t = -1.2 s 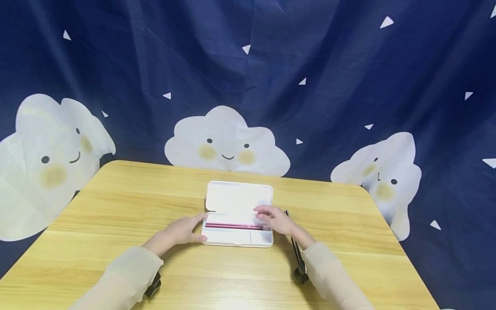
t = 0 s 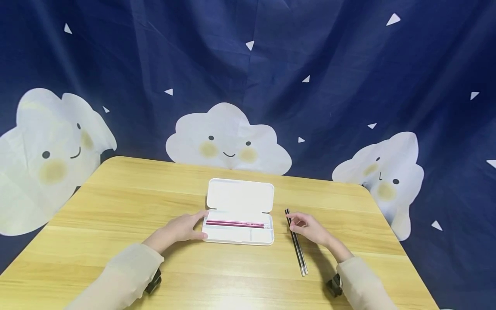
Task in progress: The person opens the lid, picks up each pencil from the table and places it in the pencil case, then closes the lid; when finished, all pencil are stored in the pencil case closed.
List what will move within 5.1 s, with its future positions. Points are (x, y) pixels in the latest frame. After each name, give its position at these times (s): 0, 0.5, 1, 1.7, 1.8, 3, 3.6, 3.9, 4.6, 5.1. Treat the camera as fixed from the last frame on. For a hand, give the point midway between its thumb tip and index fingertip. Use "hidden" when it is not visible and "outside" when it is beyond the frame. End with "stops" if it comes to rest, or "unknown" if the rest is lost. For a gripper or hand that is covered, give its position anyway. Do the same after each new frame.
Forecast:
dark blue pencil: (297, 241) (297, 240) (299, 239) (301, 233) (301, 234) (276, 221) (258, 221) (251, 219) (239, 218) (239, 218)
right hand: (287, 223) (292, 230) (295, 230) (296, 232) (297, 232) (272, 223) (254, 223) (246, 221) (235, 221) (234, 220)

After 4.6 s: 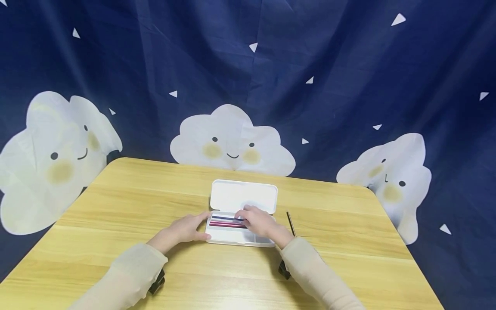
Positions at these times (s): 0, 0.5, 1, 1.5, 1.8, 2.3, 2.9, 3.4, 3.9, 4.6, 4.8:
dark green pencil: (292, 226) (292, 226) (292, 226) (292, 226) (292, 226) (292, 226) (292, 226) (303, 243) (308, 237) stops
right hand: (238, 222) (238, 221) (238, 222) (252, 222) (264, 223) (275, 224) (287, 224) (296, 231) (299, 231) (302, 233) (303, 233)

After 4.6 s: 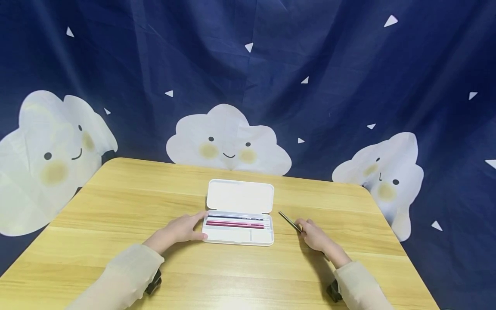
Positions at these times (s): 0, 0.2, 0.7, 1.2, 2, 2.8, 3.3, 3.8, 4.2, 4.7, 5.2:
dark green pencil: (302, 232) (302, 232) (306, 218) (281, 207) (249, 215) (238, 215) stops
right hand: (298, 232) (299, 231) (301, 215) (278, 206) (245, 215) (234, 217) (234, 218) (236, 217) (244, 216) (257, 214) (270, 208)

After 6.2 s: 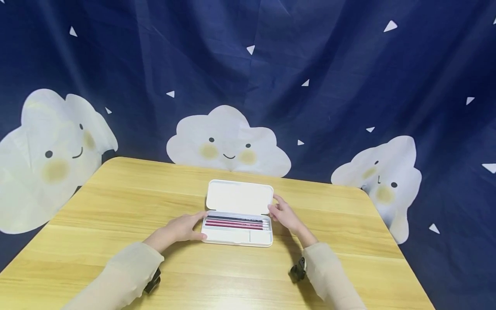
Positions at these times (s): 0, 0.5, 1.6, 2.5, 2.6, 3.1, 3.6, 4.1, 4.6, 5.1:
left hand: (205, 227) (206, 227) (204, 227) (202, 221) (203, 220) (205, 211) (209, 219) (210, 220) (211, 215) (211, 216)
right hand: (269, 201) (269, 200) (270, 214) (267, 223) stops

